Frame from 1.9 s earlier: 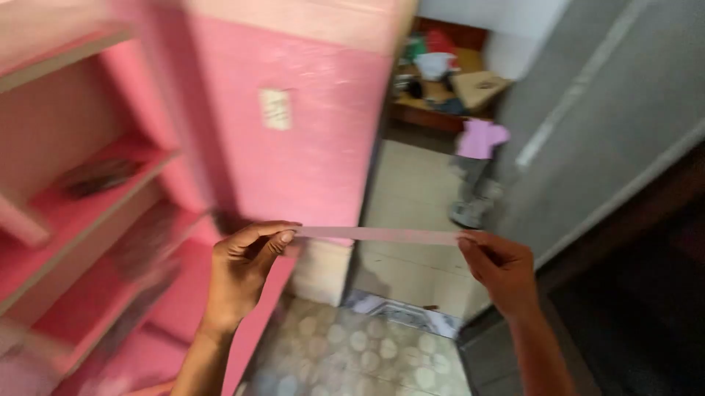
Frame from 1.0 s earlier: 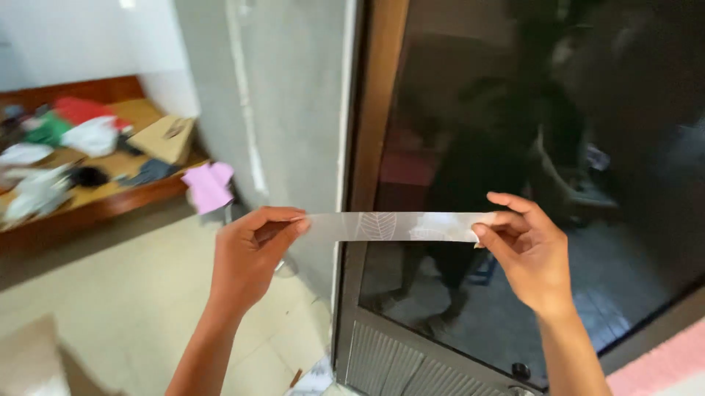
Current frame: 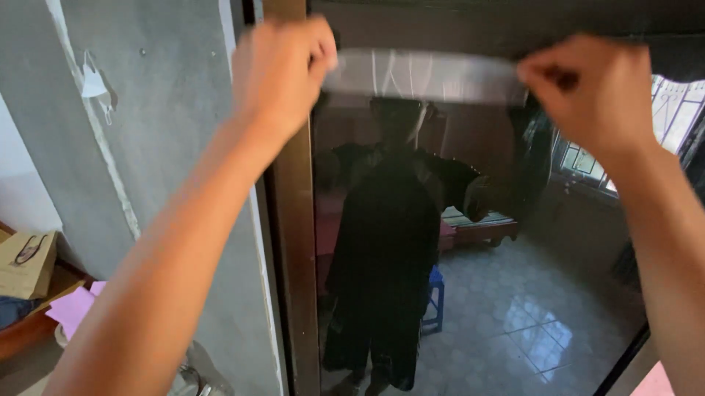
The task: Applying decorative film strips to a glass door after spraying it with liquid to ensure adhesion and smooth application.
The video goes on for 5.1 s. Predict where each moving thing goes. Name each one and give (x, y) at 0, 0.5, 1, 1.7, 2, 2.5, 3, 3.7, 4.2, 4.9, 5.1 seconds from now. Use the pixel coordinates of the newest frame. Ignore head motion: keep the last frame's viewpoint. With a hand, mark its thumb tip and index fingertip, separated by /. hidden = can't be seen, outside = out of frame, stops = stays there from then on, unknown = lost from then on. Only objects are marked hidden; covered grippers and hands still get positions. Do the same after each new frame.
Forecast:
frosted leaf-pattern film strip: (424, 75) (426, 4) (426, 24) outside outside outside outside outside (452, 1) outside outside
left hand: (312, 53)/(326, 68) outside (346, 4)/outside (410, 51)/outside (414, 47)/outside (413, 46)/outside (412, 46)/outside (411, 47)/outside (412, 48)/outside (410, 47)/outside (412, 49)/outside
right hand: (526, 72)/(527, 66) outside (448, 37)/(428, 19) (479, 30)/outside (482, 40)/outside (482, 41)/outside (482, 45)/outside (481, 49)/outside stops

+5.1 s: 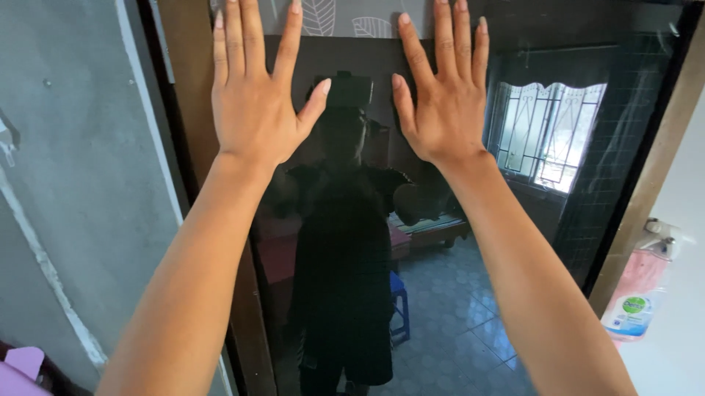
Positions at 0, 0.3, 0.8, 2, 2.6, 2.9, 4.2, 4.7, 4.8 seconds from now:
frosted leaf-pattern film strip: (352, 17) (354, 18) (354, 22) (353, 13) (353, 19) (357, 16) hidden outside outside
clear Dettol spray bottle: (638, 290) (638, 290) (638, 290) (638, 290) (638, 290) (638, 290) (685, 307) outside outside
left hand: (330, 72)/(296, 2) (330, 71)/(293, 1) (332, 73)/(299, 3) (332, 74)/outside (313, 78)/outside (316, 77)/outside outside/(360, 392) (362, 378)/(365, 389) (361, 383)/(367, 388)
right hand: (394, 74)/(401, 16) (394, 72)/(407, 12) (394, 74)/(418, 12) (394, 73)/(424, 7) (396, 72)/(426, 8) (397, 71)/(426, 5) (686, 253)/outside outside outside

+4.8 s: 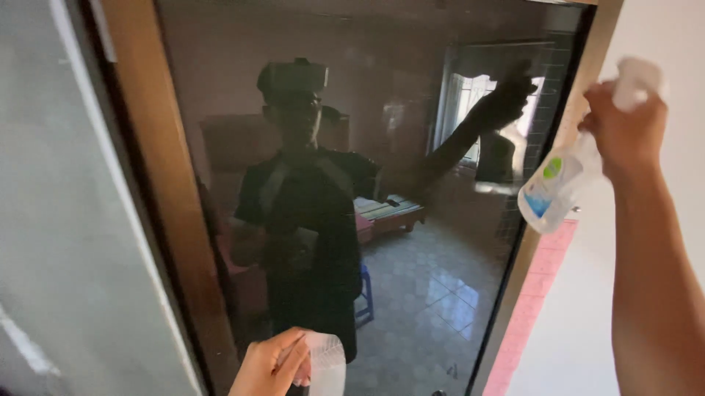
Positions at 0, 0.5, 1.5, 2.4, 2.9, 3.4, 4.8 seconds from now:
frosted leaf-pattern film strip: (326, 366) outside outside outside outside outside outside
clear Dettol spray bottle: (578, 163) (116, 185) (303, 215) (506, 246) (366, 247) (490, 240) (582, 130)
left hand: (309, 343)/(315, 347) (250, 383)/(267, 394) outside (457, 368)/(461, 390) (393, 380)/outside (407, 394)/outside outside
right hand: (586, 92)/(593, 99) (57, 76)/(111, 64) (244, 138)/(273, 114) (472, 205)/(467, 172) (286, 190)/(304, 171) (471, 169)/(473, 164) (586, 36)/(619, 37)

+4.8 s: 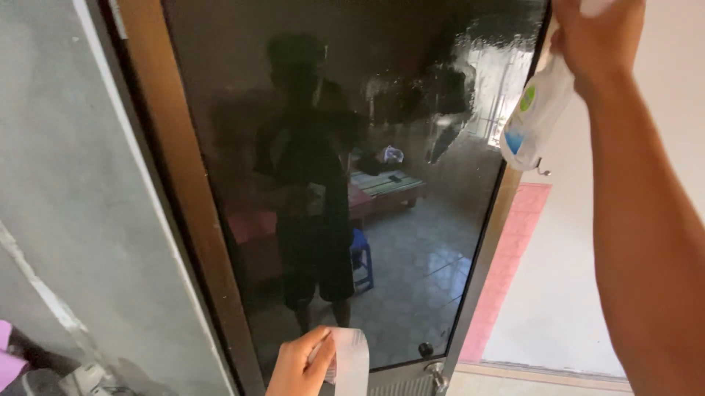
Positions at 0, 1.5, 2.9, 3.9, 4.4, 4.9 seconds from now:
frosted leaf-pattern film strip: (351, 365) (337, 382) hidden hidden (371, 382) outside
clear Dettol spray bottle: (546, 93) (494, 277) (502, 235) (445, 348) (513, 99) (440, 384)
left hand: (338, 336)/(339, 337) (328, 367)/(325, 372) unknown
right hand: (552, 4)/(581, 5) (484, 220)/(495, 231) (499, 197)/(538, 185) (429, 292)/(437, 303) (487, 71)/(509, 87) (416, 330)/(427, 345)

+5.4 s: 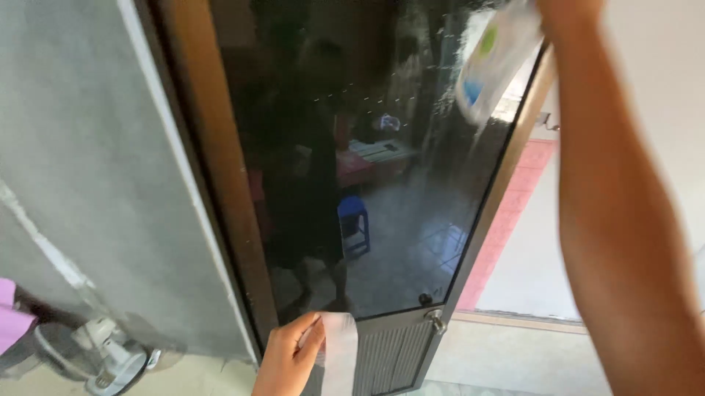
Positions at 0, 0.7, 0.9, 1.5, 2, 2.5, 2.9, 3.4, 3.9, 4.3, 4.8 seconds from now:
frosted leaf-pattern film strip: (340, 359) (294, 377) (298, 375) (305, 371) (345, 318) (377, 279) (386, 274) (394, 269) (391, 149) (338, 86) (322, 120)
clear Dettol spray bottle: (501, 53) (391, 295) (403, 140) (364, 333) (507, 250) (552, 156) (553, 167) (532, 168) (520, 153) stops
left hand: (326, 319)/(322, 341) (284, 346)/(291, 351) (282, 345)/(285, 354) (285, 345)/(284, 360) (333, 299)/(338, 312) (367, 257)/(373, 269) (379, 252)/(385, 253) (384, 243)/(390, 244) (360, 131)/(378, 106) (281, 106)/(294, 77) (292, 123)/(290, 95)
right hand: (498, 6)/outside (375, 239)/(380, 253) (390, 80)/(419, 94) (342, 283)/(360, 286) (520, 216)/(522, 207) (549, 103)/(564, 94) (568, 113)/(570, 106) (557, 122)/(556, 116) (389, 177)/(378, 158) (374, 92)/(377, 85) (350, 111)/(344, 105)

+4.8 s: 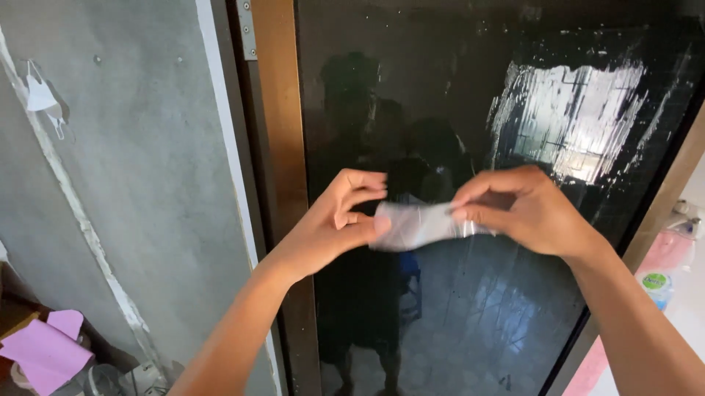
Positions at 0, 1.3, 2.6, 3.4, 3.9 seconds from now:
frosted leaf-pattern film strip: (422, 224) (412, 159) (395, 18) outside outside
left hand: (389, 232)/(386, 193) (360, 162)/(344, 164) (379, 86)/(362, 23) (382, 70)/outside (384, 67)/outside
right hand: (456, 212)/(448, 204) (467, 150)/(478, 147) (375, 92)/(377, 27) (373, 92)/(376, 6) (384, 92)/(408, 3)

